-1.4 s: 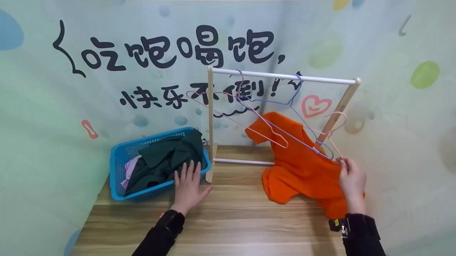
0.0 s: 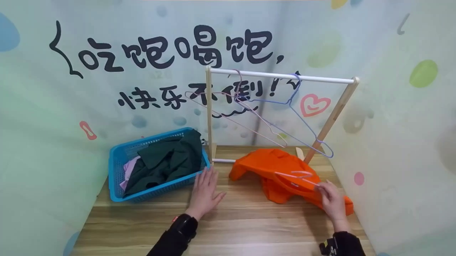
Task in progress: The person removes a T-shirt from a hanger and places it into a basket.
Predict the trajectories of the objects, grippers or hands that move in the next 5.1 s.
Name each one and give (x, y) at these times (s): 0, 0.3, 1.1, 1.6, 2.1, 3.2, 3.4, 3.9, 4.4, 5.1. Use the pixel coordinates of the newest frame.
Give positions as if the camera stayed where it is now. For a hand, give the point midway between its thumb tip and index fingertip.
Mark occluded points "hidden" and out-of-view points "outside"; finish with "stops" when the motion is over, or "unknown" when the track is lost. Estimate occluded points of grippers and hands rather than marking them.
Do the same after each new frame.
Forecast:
orange T-shirt: (281, 174) (279, 178) (271, 189) (267, 188) (265, 188) (258, 190) (260, 193) (261, 198) (259, 197) (252, 195)
light pink wire hanger: (299, 178) (285, 181) (282, 174) (283, 166) (277, 166) (272, 170) (268, 173) (260, 179) (255, 178) (226, 168)
left hand: (220, 176) (231, 173) (219, 176) (211, 173) (213, 176) (205, 179) (212, 180) (227, 180) (213, 180) (179, 178)
right hand: (317, 182) (302, 180) (302, 172) (305, 169) (298, 168) (291, 160) (285, 161) (270, 163) (269, 172) (284, 167)

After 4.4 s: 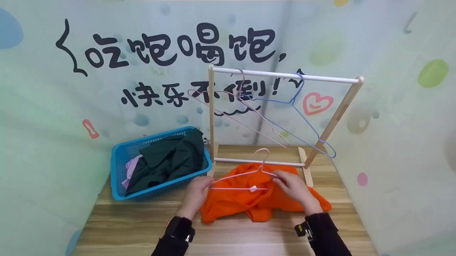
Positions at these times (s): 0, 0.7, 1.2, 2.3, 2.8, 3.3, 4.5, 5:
orange T-shirt: (258, 196) (252, 194) (254, 192) (254, 192) (254, 192) (254, 192) (253, 196) (238, 186)
light pink wire hanger: (255, 178) (227, 166) (244, 170) (309, 120) (293, 113) (281, 112) (272, 120) (272, 120)
left hand: (213, 178) (180, 175) (199, 173) (232, 184) (242, 189) (247, 194) (235, 201) (218, 176)
right hand: (270, 171) (285, 167) (279, 164) (342, 131) (326, 119) (310, 115) (302, 144) (303, 161)

